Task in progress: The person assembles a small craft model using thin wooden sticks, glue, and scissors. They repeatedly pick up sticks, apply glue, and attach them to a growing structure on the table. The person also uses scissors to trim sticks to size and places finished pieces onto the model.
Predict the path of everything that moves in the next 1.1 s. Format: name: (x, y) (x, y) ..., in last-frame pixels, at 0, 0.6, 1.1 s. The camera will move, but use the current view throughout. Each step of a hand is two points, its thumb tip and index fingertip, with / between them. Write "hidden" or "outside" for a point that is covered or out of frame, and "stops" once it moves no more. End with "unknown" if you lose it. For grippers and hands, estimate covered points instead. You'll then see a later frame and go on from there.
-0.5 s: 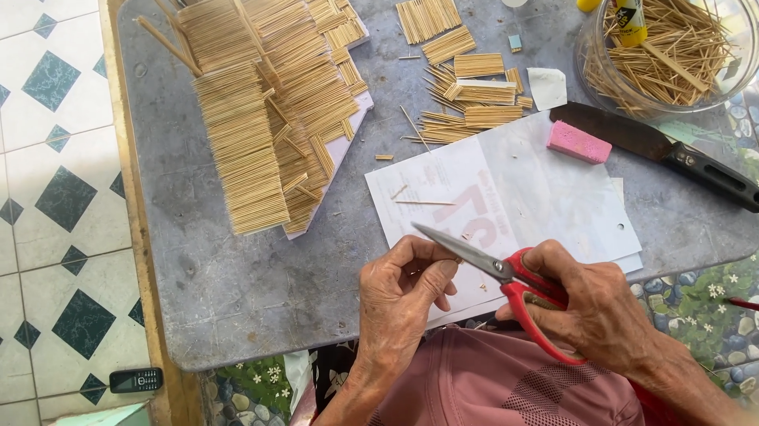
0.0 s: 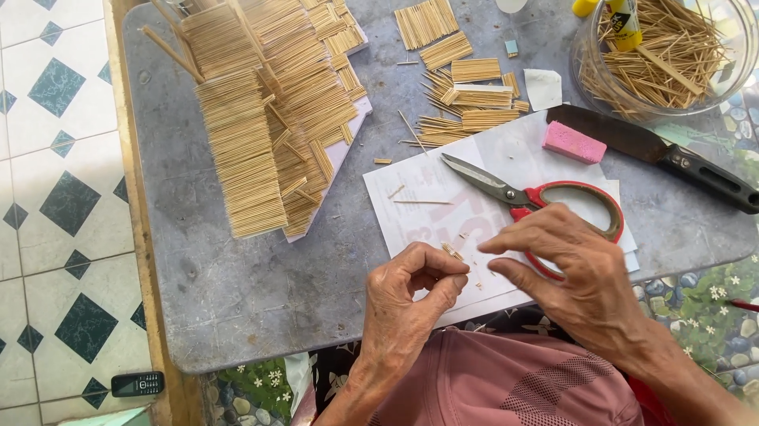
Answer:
left hand: (462, 278)/(464, 276) (453, 277)/(459, 286) (433, 280)/(431, 279)
right hand: (490, 264)/(486, 249) (469, 291)/(459, 289) (471, 265)/(455, 254)

